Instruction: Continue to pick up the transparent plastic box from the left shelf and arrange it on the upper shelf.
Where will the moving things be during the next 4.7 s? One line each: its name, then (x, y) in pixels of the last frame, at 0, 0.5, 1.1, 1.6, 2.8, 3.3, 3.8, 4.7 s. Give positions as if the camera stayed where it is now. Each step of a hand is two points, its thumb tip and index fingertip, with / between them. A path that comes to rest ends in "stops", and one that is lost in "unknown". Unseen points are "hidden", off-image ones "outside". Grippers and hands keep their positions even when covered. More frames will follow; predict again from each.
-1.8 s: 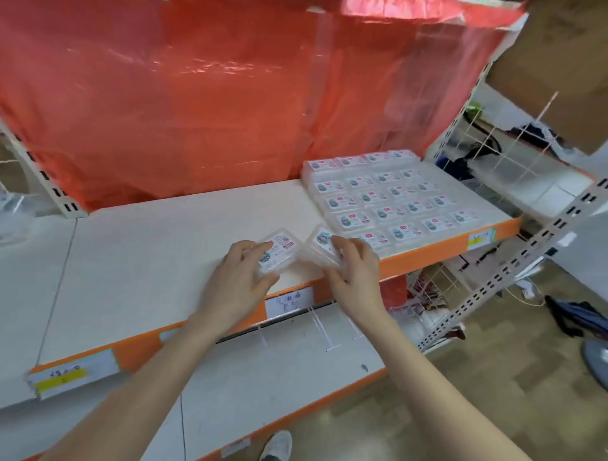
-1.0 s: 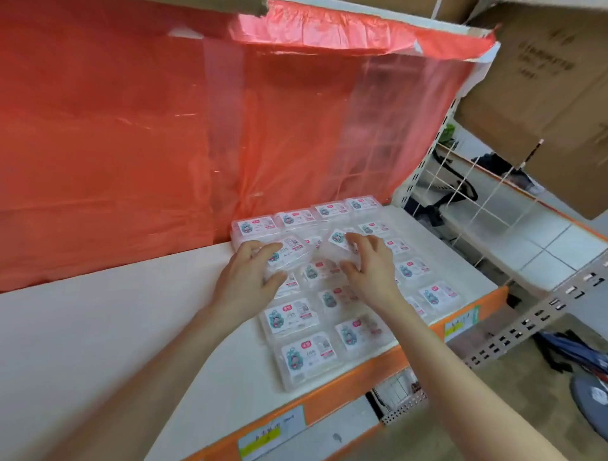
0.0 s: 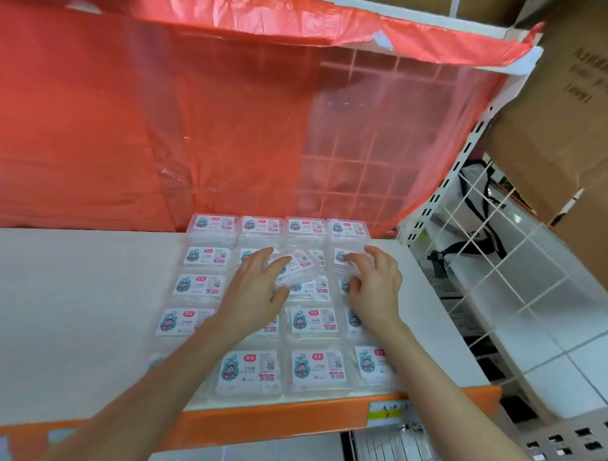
small clear plastic box with label: (349, 259) (351, 258) (354, 252) (352, 251) (354, 251) (354, 252) (354, 251) (359, 252)
small clear plastic box with label: (293, 265) (294, 266) (295, 265) (293, 265) (306, 251) stops
left hand: (287, 283)/(287, 254) (290, 287)/(282, 265) (286, 291)/(283, 260) (291, 285)/(283, 259) (325, 291)/(309, 252) (327, 289)/(309, 251) (327, 290)/(310, 249) (298, 275)/(288, 240)
right hand: (360, 282)/(345, 261) (354, 287)/(339, 270) (352, 284)/(341, 263) (351, 276)/(342, 251) (350, 274)/(343, 248) (351, 276)/(344, 248) (351, 276)/(344, 249) (311, 257)/(308, 235)

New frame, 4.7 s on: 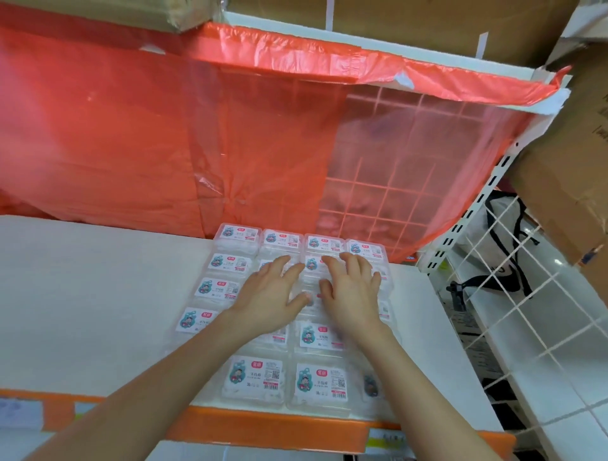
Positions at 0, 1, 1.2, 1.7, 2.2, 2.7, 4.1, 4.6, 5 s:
left hand: (311, 290)/(305, 255) outside outside outside outside outside outside outside outside
right hand: (325, 274)/(324, 253) outside outside outside outside outside outside outside outside

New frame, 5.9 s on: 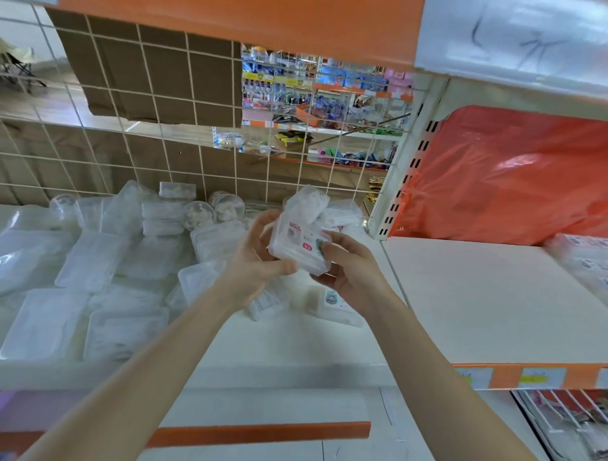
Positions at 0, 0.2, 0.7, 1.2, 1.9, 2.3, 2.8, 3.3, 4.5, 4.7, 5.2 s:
small clear plastic box with label: (339, 305) (339, 305) (339, 305) (343, 305) (346, 304) (345, 305) (395, 323) outside outside outside outside
small clear plastic box with label: (301, 242) (302, 250) (286, 256) (298, 289) (420, 311) (411, 308) (485, 331) outside outside outside outside
left hand: (307, 280)/(290, 219) (299, 276)/(284, 216) (282, 243)/(287, 231) (295, 266)/(311, 251) (350, 320)/(357, 287) (339, 322)/(343, 298) (391, 336)/(388, 300) outside/(593, 392) outside/(604, 272) outside outside
right hand: (316, 246)/(314, 237) (319, 248)/(318, 235) (314, 261)/(315, 254) (300, 308)/(292, 243) (416, 335)/(421, 303) (413, 338)/(417, 317) (460, 339)/(455, 310) outside outside outside outside

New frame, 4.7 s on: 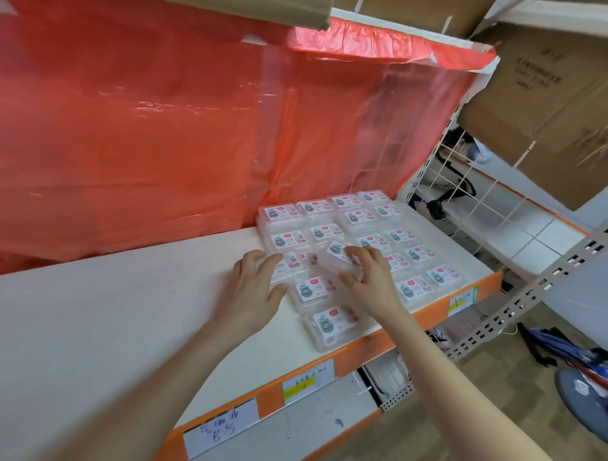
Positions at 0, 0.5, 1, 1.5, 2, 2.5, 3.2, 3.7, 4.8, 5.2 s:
small clear plastic box with label: (284, 267) (303, 260) (302, 260) (301, 260) (302, 260) (302, 260) (293, 236) stops
small clear plastic box with label: (340, 258) (328, 237) (330, 236) (325, 229) (323, 226) stops
left hand: (283, 276)/(279, 246) (302, 276)/(298, 253) (301, 281)/(298, 262) (300, 279)/(298, 260) (299, 279)/(300, 259) (298, 276)/(295, 254) (292, 250)/(288, 228) (319, 263)/(296, 246) (234, 284)/(199, 268) outside
right hand: (343, 272)/(344, 248) (337, 252)/(332, 232) (352, 250)/(334, 241) (342, 243)/(329, 233) (346, 239)/(331, 230) (340, 241)/(330, 230) (338, 241)/(331, 231) (341, 236)/(330, 233) (239, 265)/(228, 251) outside

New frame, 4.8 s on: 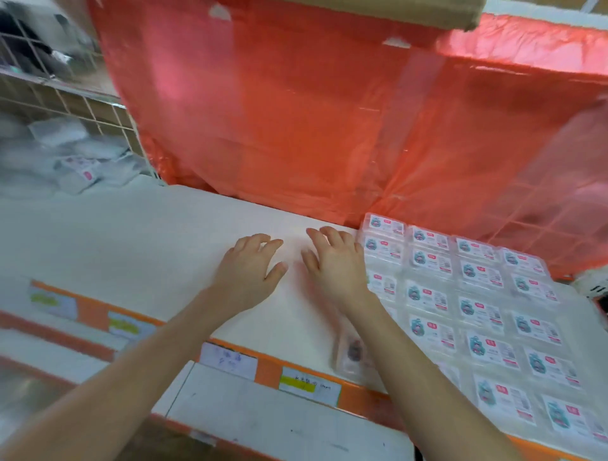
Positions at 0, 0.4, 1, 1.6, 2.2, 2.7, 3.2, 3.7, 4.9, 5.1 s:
left hand: (288, 260)/(280, 237) (58, 278)/(74, 267) outside outside outside outside outside outside outside outside
right hand: (304, 248)/(308, 235) (98, 268)/(110, 244) outside outside outside outside outside outside outside/(29, 209) outside/(1, 194)

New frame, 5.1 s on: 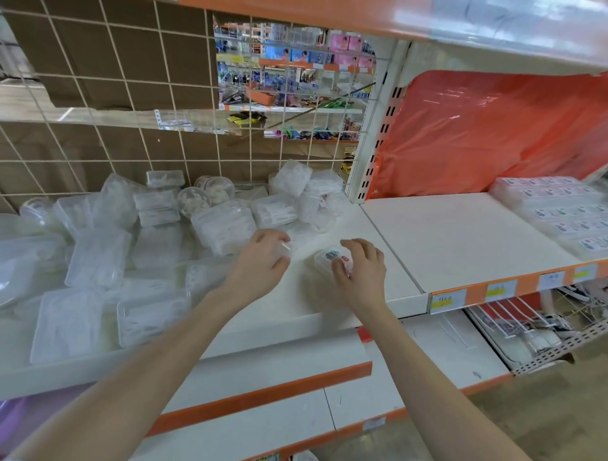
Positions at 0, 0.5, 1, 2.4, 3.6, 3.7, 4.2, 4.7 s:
small clear plastic box with label: (334, 261) (338, 270) (338, 270) (334, 264) (527, 288) (549, 294) (590, 273) (594, 221)
small clear plastic box with label: (276, 249) (265, 247) (247, 236) (294, 279) (476, 287) (499, 289) (546, 260) (557, 212)
left hand: (282, 251)/(287, 234) (242, 228)/(250, 219) (239, 240)/(246, 229) (291, 292)/(280, 257) (475, 302)/(459, 270) (501, 304)/(484, 272) (548, 273)/(535, 248) (558, 220)/(548, 201)
right hand: (336, 257)/(340, 243) (272, 272)/(277, 226) (248, 277)/(259, 238) (334, 279)/(337, 251) (525, 306)/(519, 280) (549, 315)/(543, 290) (589, 289)/(580, 270) (593, 235)/(591, 216)

